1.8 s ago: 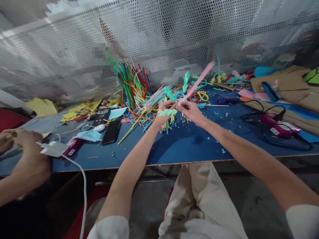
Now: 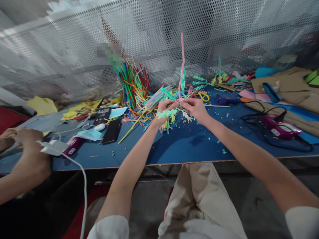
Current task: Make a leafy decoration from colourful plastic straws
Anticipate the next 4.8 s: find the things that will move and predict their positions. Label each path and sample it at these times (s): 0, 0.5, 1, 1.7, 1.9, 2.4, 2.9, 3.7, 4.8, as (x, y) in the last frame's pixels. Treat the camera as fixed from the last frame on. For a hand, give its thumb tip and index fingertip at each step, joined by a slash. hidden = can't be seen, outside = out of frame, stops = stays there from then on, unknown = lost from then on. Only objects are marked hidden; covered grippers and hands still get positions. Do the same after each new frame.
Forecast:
green leafy straw decoration with pink stem: (178, 99) (179, 98) (180, 98) (182, 98) (182, 98) (183, 96) (183, 96) (183, 99) (190, 94)
left hand: (181, 104)/(178, 106) (180, 108)/(178, 107) (182, 106)/(181, 105) (183, 105)/(182, 106) (182, 105)/(180, 107) (180, 104)/(181, 104) (183, 104)/(179, 103) (181, 106)/(177, 106) (163, 100)/(164, 103)
right hand: (179, 103)/(180, 106) (180, 102)/(181, 106) (182, 101)/(184, 104) (183, 100)/(183, 103) (182, 101)/(181, 103) (186, 99)/(183, 102) (185, 99)/(184, 101) (182, 103)/(181, 104) (189, 95)/(192, 98)

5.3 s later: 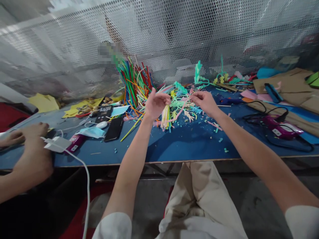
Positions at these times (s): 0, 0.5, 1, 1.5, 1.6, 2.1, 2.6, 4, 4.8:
green leafy straw decoration with pink stem: (190, 96) (179, 102) (179, 101) (180, 99) (180, 99) (183, 100) (183, 97) (174, 106) (171, 96)
right hand: (189, 96)/(190, 101) (182, 105)/(185, 109) (182, 107)/(180, 106) (184, 101)/(186, 102) (185, 101)/(186, 103) (186, 100)/(187, 103) (190, 98)/(188, 101) (148, 105)/(150, 98) (186, 83)/(193, 90)

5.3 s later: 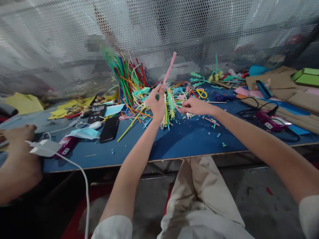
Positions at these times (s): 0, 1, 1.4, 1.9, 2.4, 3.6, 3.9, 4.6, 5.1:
green leafy straw decoration with pink stem: (162, 92) (176, 94) (176, 94) (176, 95) (177, 95) (181, 92) (193, 86) (196, 89) (182, 96)
left hand: (162, 86)/(165, 86) (179, 93)/(179, 90) (176, 92)/(178, 90) (175, 91)/(178, 96) (177, 93)/(177, 96) (183, 98)/(182, 92) (183, 96)/(180, 93) (188, 105)/(188, 101) (184, 100)/(183, 99)
right hand: (179, 110)/(185, 115) (186, 100)/(183, 89) (182, 101)/(180, 94) (187, 99)/(184, 96) (183, 101)/(179, 93) (189, 91)/(190, 93) (195, 86)/(196, 90) (197, 87)/(197, 94) (186, 98)/(186, 100)

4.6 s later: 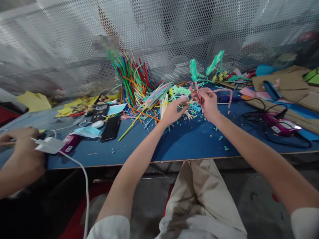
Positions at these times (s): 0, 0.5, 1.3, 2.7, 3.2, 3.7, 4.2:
green leafy straw decoration with pink stem: (197, 90) (183, 97) stops
left hand: (190, 107)/(190, 102) (185, 101)/(184, 100) (172, 93)/(172, 93) (185, 102)/(185, 101) stops
right hand: (198, 88)/(199, 95) (187, 99)/(188, 101) (191, 96)/(190, 99) (190, 98)/(189, 100) (191, 96)/(190, 97) (190, 96)/(189, 96) (188, 97)/(187, 96)

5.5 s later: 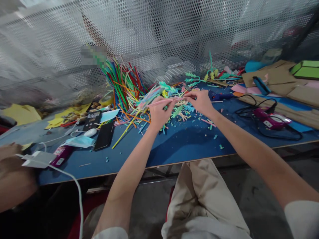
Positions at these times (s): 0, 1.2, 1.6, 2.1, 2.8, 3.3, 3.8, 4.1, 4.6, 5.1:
green leafy straw decoration with pink stem: (179, 98) (184, 91) (177, 93) (177, 94) (169, 94) (174, 95) (178, 98) (181, 99) (177, 98) (166, 94)
left hand: (177, 101)/(177, 103) (163, 104)/(175, 103) (179, 99)/(180, 97) (179, 100)/(180, 101) (170, 96)/(171, 97) (174, 99)/(175, 102) (178, 106)/(176, 108) (181, 108)/(180, 109) (177, 103)/(177, 107) (168, 98)/(167, 102)
right hand: (181, 97)/(183, 99) (185, 91)/(185, 94) (179, 98)/(179, 97) (182, 94)/(186, 90) (178, 102)/(175, 101) (179, 99)/(179, 99) (181, 97)/(184, 97) (181, 98)/(183, 100) (190, 88)/(186, 90) (196, 86)/(194, 84)

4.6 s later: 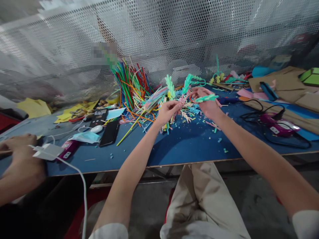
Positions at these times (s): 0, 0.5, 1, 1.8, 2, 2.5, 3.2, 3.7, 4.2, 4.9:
green leafy straw decoration with pink stem: (183, 99) (172, 95) (160, 88) (174, 91) (179, 94) (183, 95) (185, 97) (183, 96) (184, 99) (181, 98)
left hand: (183, 104)/(182, 109) (174, 99)/(173, 103) (163, 89)/(164, 95) (178, 96)/(177, 99) (180, 98)/(179, 99) (182, 99)/(183, 101) (185, 103)/(184, 106) (184, 103)/(183, 104) (184, 103)/(183, 106) (183, 101)/(183, 105)
right hand: (197, 90)/(193, 92) (203, 88)/(201, 87) (187, 106)/(189, 104) (188, 102)/(182, 99) (183, 103)/(181, 103) (184, 100)/(185, 101) (185, 104)/(185, 104) (184, 105)/(184, 102) (184, 103)/(185, 105) (183, 100)/(184, 103)

